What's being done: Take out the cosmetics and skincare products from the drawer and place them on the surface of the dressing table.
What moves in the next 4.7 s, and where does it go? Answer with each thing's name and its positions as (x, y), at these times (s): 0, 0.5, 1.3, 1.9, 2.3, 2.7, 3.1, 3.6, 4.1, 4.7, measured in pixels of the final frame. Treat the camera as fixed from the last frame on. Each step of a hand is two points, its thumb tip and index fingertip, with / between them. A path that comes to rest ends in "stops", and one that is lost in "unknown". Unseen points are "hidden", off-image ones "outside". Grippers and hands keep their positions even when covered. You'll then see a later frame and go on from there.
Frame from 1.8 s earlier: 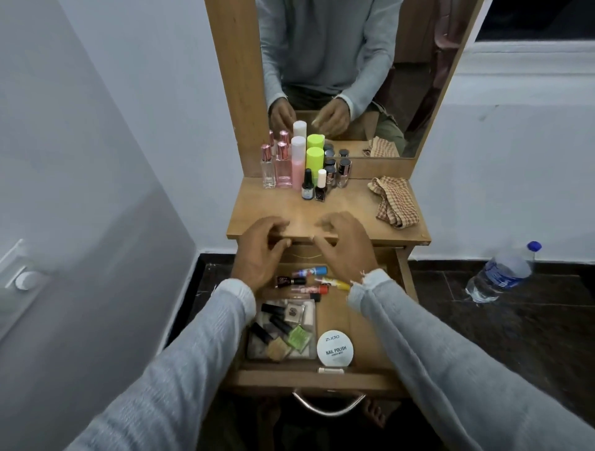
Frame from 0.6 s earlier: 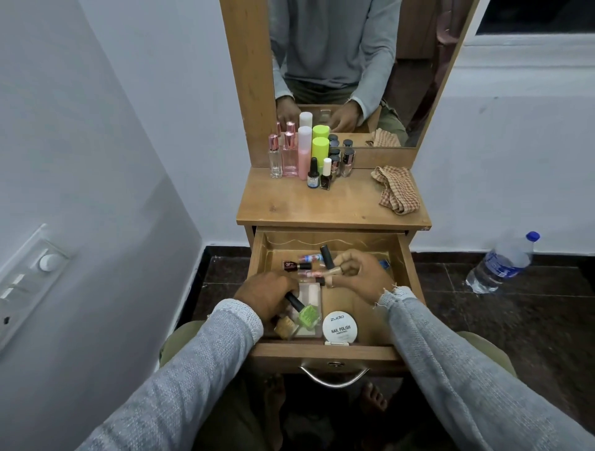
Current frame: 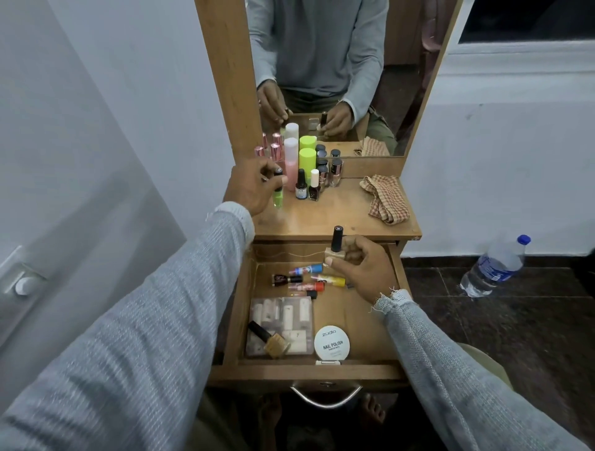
green nail polish bottle: (278, 191) (289, 186) (297, 187) stops
beige nail polish bottle: (336, 247) (347, 218) (339, 183) stops
round white nail polish remover jar: (332, 343) (332, 343) (332, 343) (332, 343) (332, 343) (332, 343) (337, 317) (326, 291) (251, 209) (250, 211)
left hand: (286, 177)/(281, 174) (293, 178)/(289, 172) (301, 202)/(291, 190) (302, 204)/(293, 192) (301, 220)/(289, 202) (302, 264)/(297, 242) (336, 329)/(330, 291) (335, 309)/(323, 270) (265, 222)/(240, 190) (292, 264)/(291, 250)
right hand: (327, 260)/(333, 247) (338, 227)/(348, 217) (334, 194)/(341, 185) (335, 200)/(339, 185) (334, 232)/(342, 221) (332, 345)/(333, 318) (348, 294)/(351, 295) (353, 284)/(355, 284) (348, 290)/(348, 288) (356, 283)/(356, 284)

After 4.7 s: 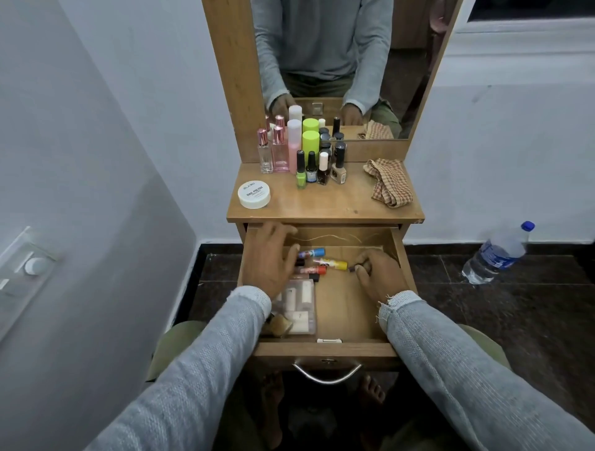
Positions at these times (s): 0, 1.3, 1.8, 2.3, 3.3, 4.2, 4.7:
blue nail polish bottle: (357, 267) (293, 250) (276, 248) (278, 250) (312, 185) (313, 178) (312, 175)
dark red nail polish bottle: (298, 262) (298, 262) (298, 262) (291, 261) (335, 189) (330, 182) (328, 178)
left hand: (295, 245)/(294, 232) (289, 246)/(285, 243) (272, 241)/(267, 237) (274, 241)/(270, 236) (318, 175)/(312, 170) (311, 187)/(306, 190) (312, 187)/(307, 191)
right hand: (358, 266)/(359, 266) (337, 260)/(337, 255) (299, 256)/(296, 258) (304, 261)/(306, 256) (338, 176)/(337, 167) (334, 192)/(339, 184) (335, 191)/(339, 186)

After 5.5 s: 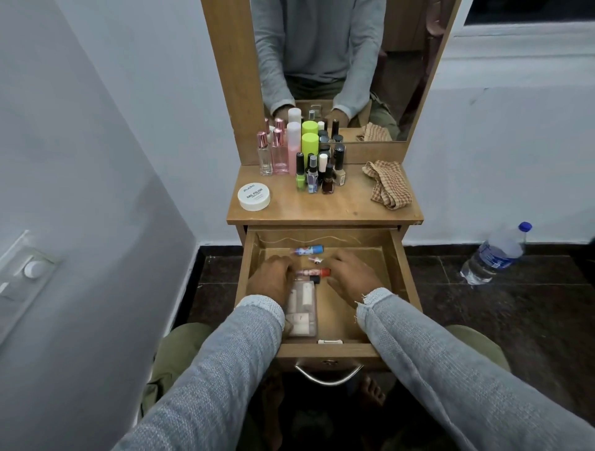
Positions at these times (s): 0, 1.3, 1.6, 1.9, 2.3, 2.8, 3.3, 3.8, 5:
gold nail polish bottle: hidden (280, 325) (291, 303) (297, 281) (307, 260) (282, 177) (288, 173) stops
clear plastic box of false nails: (298, 309) (298, 309) (298, 309) (298, 309) (298, 309) (298, 309) (298, 309) (298, 309) (288, 300)
left hand: (286, 273)/(294, 271) (268, 318)/(279, 308) (283, 302)/(286, 295) (301, 282)/(300, 275) (314, 273)/(312, 255) (292, 185)/(284, 171) (295, 182)/(290, 167) (288, 210)/(276, 183) (254, 212)/(240, 190)
right hand: (327, 275)/(321, 261) (306, 307)/(310, 268) (308, 282)/(312, 274) (300, 295)/(300, 271) (305, 278)/(312, 266) (313, 272)/(315, 256) (315, 275)/(313, 256) (319, 281)/(329, 290) (310, 285)/(312, 280)

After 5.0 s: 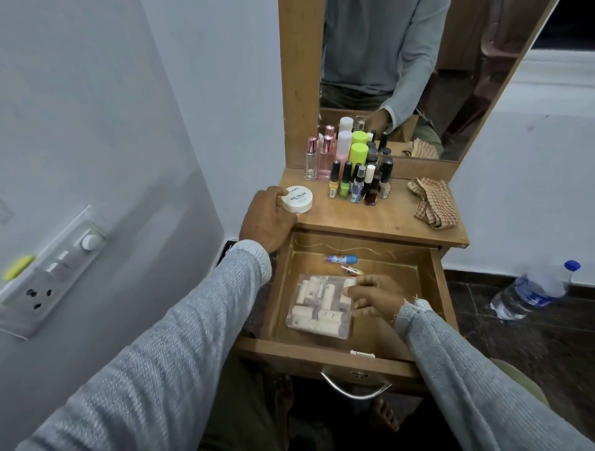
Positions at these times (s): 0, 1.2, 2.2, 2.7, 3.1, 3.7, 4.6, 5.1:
round white nail polish remover jar: (297, 199) (302, 198) (296, 186) stops
clear plastic box of false nails: (322, 306) (306, 208) (296, 195) (298, 194) (305, 194) stops
yellow lip balm tube: (352, 271) (352, 271) (352, 271) (352, 271) (352, 271) (370, 274) (371, 252) (365, 203)
red lip balm tube: (341, 281) (341, 281) (341, 281) (341, 281) (341, 281) (350, 283) (346, 268) (348, 250)
left hand: (298, 214)/(286, 192) (311, 212)/(287, 173) (297, 218)/(277, 170) (296, 214)/(272, 172) (334, 260)/(337, 247) (339, 276)/(340, 273) (334, 266)/(334, 255) (338, 259)/(337, 247)
right hand: (344, 294)/(346, 289) (309, 225)/(318, 228) (312, 218)/(322, 228) (326, 220)/(327, 223) (375, 279)/(374, 274) (374, 284)/(375, 275) (386, 265)/(384, 254) (380, 210)/(378, 201)

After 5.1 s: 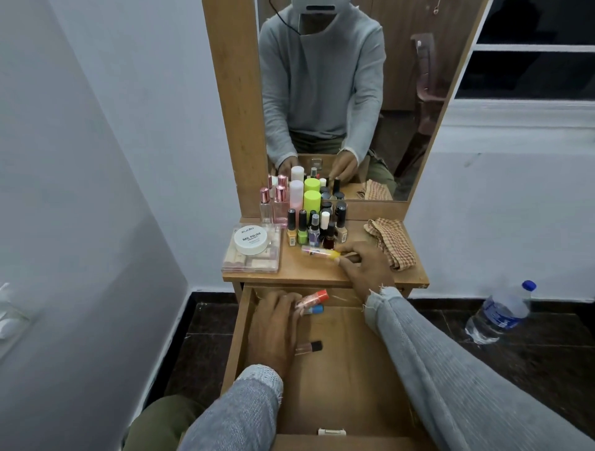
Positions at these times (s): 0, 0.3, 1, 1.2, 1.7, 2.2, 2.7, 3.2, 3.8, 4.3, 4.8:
red lip balm tube: (312, 299) (311, 265) (311, 259) stops
blue lip balm tube: (313, 310) (313, 310) (313, 310) (313, 310) (313, 310) (313, 310) (311, 317) (331, 278) (319, 263) (327, 273) (328, 275)
small vial with black cap: (310, 348) (310, 348) (310, 348) (310, 348) (310, 348) (308, 348) (306, 350) (306, 323) (269, 238) (279, 239) (278, 235)
left hand: (301, 313)/(299, 300) (296, 266)/(297, 257) (302, 258)/(305, 243) (300, 268)/(306, 247) (297, 347)/(299, 327) (289, 346)/(293, 330) (286, 342)/(292, 332) (292, 323)/(293, 319) (269, 244)/(262, 231) (277, 243)/(271, 227) (277, 243)/(273, 229)
right hand: (338, 257)/(336, 247) (328, 255)/(329, 247) (333, 255)/(335, 243) (336, 252)/(340, 239) (341, 269)/(340, 264) (331, 324)/(318, 301) (324, 323)/(320, 309) (340, 293)/(343, 280) (322, 278)/(328, 269) (332, 288)/(338, 280) (334, 291)/(339, 281)

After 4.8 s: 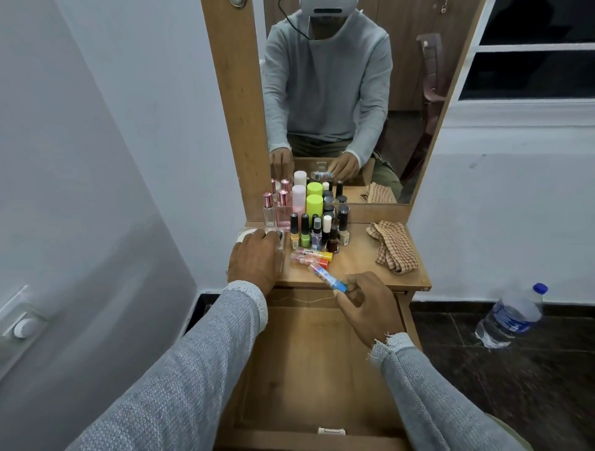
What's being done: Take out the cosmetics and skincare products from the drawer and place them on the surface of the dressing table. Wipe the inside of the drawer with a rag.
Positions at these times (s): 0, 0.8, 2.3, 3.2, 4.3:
blue lip balm tube: (329, 278) (310, 267) (305, 266) stops
brown checkered rag: (393, 245) (393, 245) (393, 245) (387, 232) (307, 330)
left hand: (279, 247)/(276, 233) (310, 288)/(307, 264) (319, 297)/(305, 269) (357, 306)/(351, 283) (245, 318)/(249, 299)
right hand: (336, 294)/(340, 284) (319, 275)/(324, 263) (338, 263)/(340, 260) (387, 241)/(384, 228) (317, 343)/(307, 324)

